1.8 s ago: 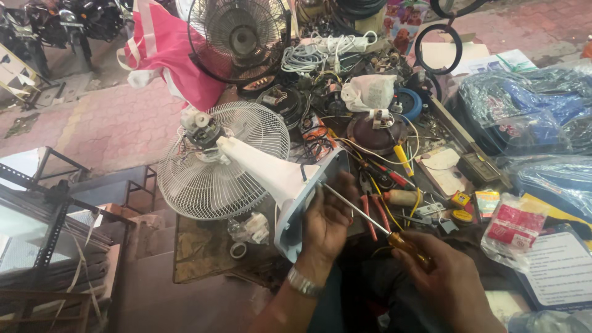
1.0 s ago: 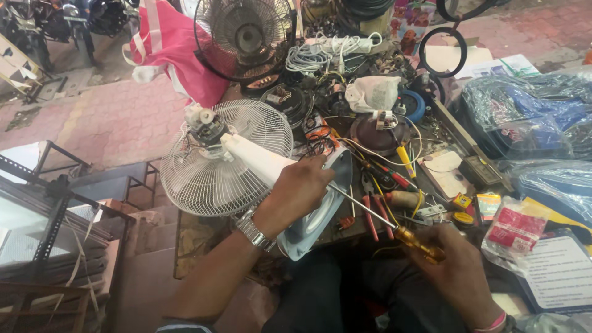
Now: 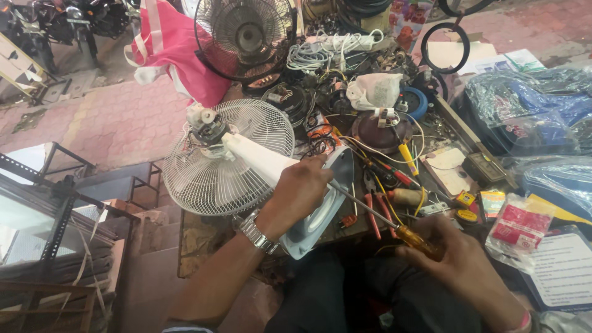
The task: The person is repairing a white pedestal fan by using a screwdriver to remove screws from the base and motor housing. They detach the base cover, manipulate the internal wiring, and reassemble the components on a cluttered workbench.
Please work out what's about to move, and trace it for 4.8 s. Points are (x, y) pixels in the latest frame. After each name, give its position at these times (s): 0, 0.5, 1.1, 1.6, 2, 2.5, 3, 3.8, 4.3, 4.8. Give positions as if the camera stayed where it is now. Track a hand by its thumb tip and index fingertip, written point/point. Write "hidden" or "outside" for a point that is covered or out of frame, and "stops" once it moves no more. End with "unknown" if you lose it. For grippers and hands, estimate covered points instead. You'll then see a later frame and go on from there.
left hand: (323, 186)/(325, 179) (322, 181)/(334, 165) (323, 185)/(331, 151) stops
right hand: (407, 247)/(418, 230) (405, 245)/(423, 229) (408, 240)/(410, 234) (408, 235)/(411, 242) (407, 232)/(405, 241) (412, 231)/(411, 232) (403, 249)/(403, 233) (409, 231)/(411, 231) (412, 233)/(409, 226) (406, 247)/(409, 230)

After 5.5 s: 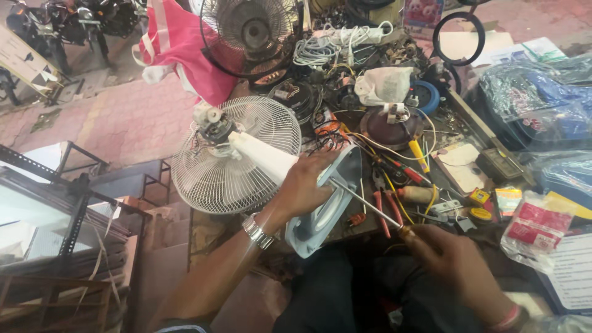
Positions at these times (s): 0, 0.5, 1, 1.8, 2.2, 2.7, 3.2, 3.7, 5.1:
white table fan: (256, 158) (253, 155) (254, 156) (256, 156) (256, 155) (257, 157) (259, 157) (256, 157) (217, 112)
long amber-handled screwdriver: (396, 223) (393, 222) (394, 222) (396, 220) (395, 216) (451, 242) (444, 228) (439, 224) (440, 235)
left hand: (329, 186)/(338, 153) (327, 184)/(336, 151) (327, 184)/(336, 150) (326, 183)/(334, 150) (327, 182)/(337, 148) (276, 173)/(265, 160) (282, 188)/(307, 193) (285, 197)/(298, 201) (246, 100)/(240, 97)
right hand: (413, 238)/(418, 222) (411, 238)/(414, 223) (410, 240)/(413, 224) (410, 242)/(417, 217) (408, 230)/(402, 226) (439, 263)/(446, 250) (439, 261)/(445, 248) (437, 259)/(443, 247) (433, 264)/(445, 252)

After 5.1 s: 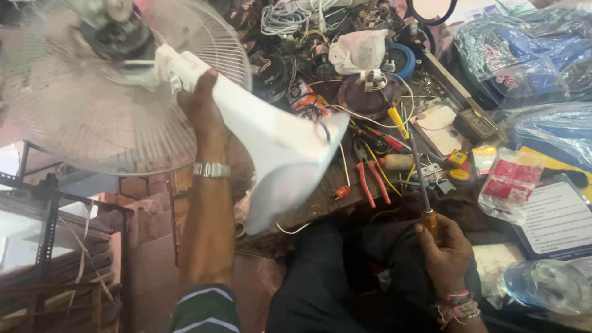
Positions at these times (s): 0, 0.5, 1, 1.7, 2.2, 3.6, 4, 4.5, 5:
white table fan: (180, 88) (186, 84) (168, 97) (184, 102) (214, 113) (232, 100) (246, 98) (258, 89) (264, 84)
long amber-handled screwdriver: (426, 198) (444, 170) (421, 135) stops
small white plug block: hidden (304, 148) (304, 148) hidden hidden (325, 148) (328, 158) stops
orange and white packet: (307, 102) (307, 102) (307, 102) (310, 89) (319, 95) stops
left hand: (212, 71)/(205, 67) (252, 89)/(226, 71) (231, 84)/(197, 62) (241, 100)/(215, 86) (283, 110)/(267, 102) (292, 110)/(273, 97) (300, 97)/(281, 85) (318, 97)/(302, 80) (320, 91)/(307, 71)
right hand: (419, 227)/(430, 214) (432, 183)/(451, 175) (368, 166)/(374, 154) (333, 142)/(336, 141) (330, 165)/(336, 149) (321, 179)/(324, 179) (299, 189)/(302, 186) (241, 226)/(236, 214) (242, 228)/(235, 212)

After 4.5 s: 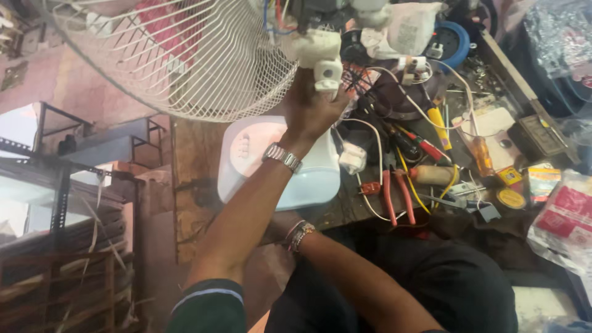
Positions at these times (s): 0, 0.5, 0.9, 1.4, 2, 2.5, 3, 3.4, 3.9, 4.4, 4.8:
white table fan: (273, 74) (281, 67) (291, 63) (248, 98) (211, 136) (217, 141) (210, 137) (198, 144) (222, 128) (230, 125) (225, 116)
small clear plastic bag of parts: hidden hidden (277, 255) (423, 153) (477, 149) (410, 151) (400, 146) (386, 153) (393, 156) stops
small white plug block: (352, 157) (352, 157) (352, 157) (352, 157) (352, 157) (352, 157) (352, 157) (352, 157) (352, 157) (352, 157) (354, 173)
left hand: (347, 90)/(328, 68) (350, 83)/(335, 56) (353, 80)/(338, 55) (320, 121)/(303, 113) (313, 144)/(297, 138) (328, 176)/(304, 160) (336, 214)/(315, 190) (342, 233)/(317, 202) (325, 179)/(282, 157) (319, 153)/(304, 147) (294, 178)/(296, 147)
right hand: (252, 227)/(248, 213) (253, 228)/(247, 210) (282, 269)/(273, 235) (415, 169)/(439, 139) (472, 159)/(506, 143) (405, 169)/(419, 141) (404, 171)/(403, 148) (382, 178)/(380, 165) (371, 176)/(367, 164) (368, 172)/(366, 162) (357, 189)/(353, 179)

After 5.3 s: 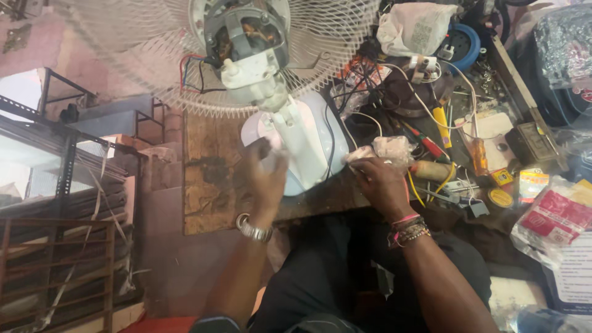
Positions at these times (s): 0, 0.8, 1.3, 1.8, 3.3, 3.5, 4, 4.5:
white table fan: (264, 88) (267, 66) (239, 72) (239, 78) (252, 80) (251, 80) (253, 79) (251, 74)
left hand: (286, 154)/(266, 140) (283, 108)/(264, 70) (305, 96)/(240, 11) (254, 71)/(241, 10) (229, 81)/(261, 10) (227, 70)/(259, 4) (249, 94)/(270, 2) (259, 94)/(259, 5)
right hand: (355, 173)/(354, 165) (357, 177)/(358, 167) (361, 176)/(361, 166) (363, 176)/(362, 166) (372, 179)/(375, 168) stops

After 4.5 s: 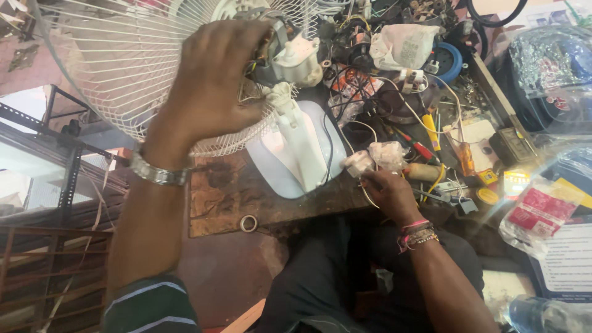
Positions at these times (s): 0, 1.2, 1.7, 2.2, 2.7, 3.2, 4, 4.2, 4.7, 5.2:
white table fan: (254, 85) (271, 99) (292, 81) (271, 92) (265, 97) (265, 96) (267, 96) (264, 98) (263, 100) (272, 93)
small clear plastic bag of parts: (388, 154) (388, 154) (388, 154) (388, 154) (388, 154) (388, 154) (456, 139) (447, 146) stops
left hand: (262, 102)/(265, 26) (298, 95)/(289, 20) (288, 91)/(276, 31) (264, 93)/(255, 43) (262, 96)/(252, 49) (262, 97)/(252, 46) (259, 100)/(252, 46) (260, 99)/(252, 45) (261, 100)/(250, 47) (259, 102)/(247, 58)
right hand: (364, 183)/(365, 176) (347, 186)/(345, 179) (365, 171)/(363, 161) (450, 155)/(452, 151) (451, 157)/(453, 151) (418, 161)/(431, 150) (466, 159)/(469, 148) (451, 162)/(457, 145) (402, 153)/(400, 147) (358, 196)/(356, 188)

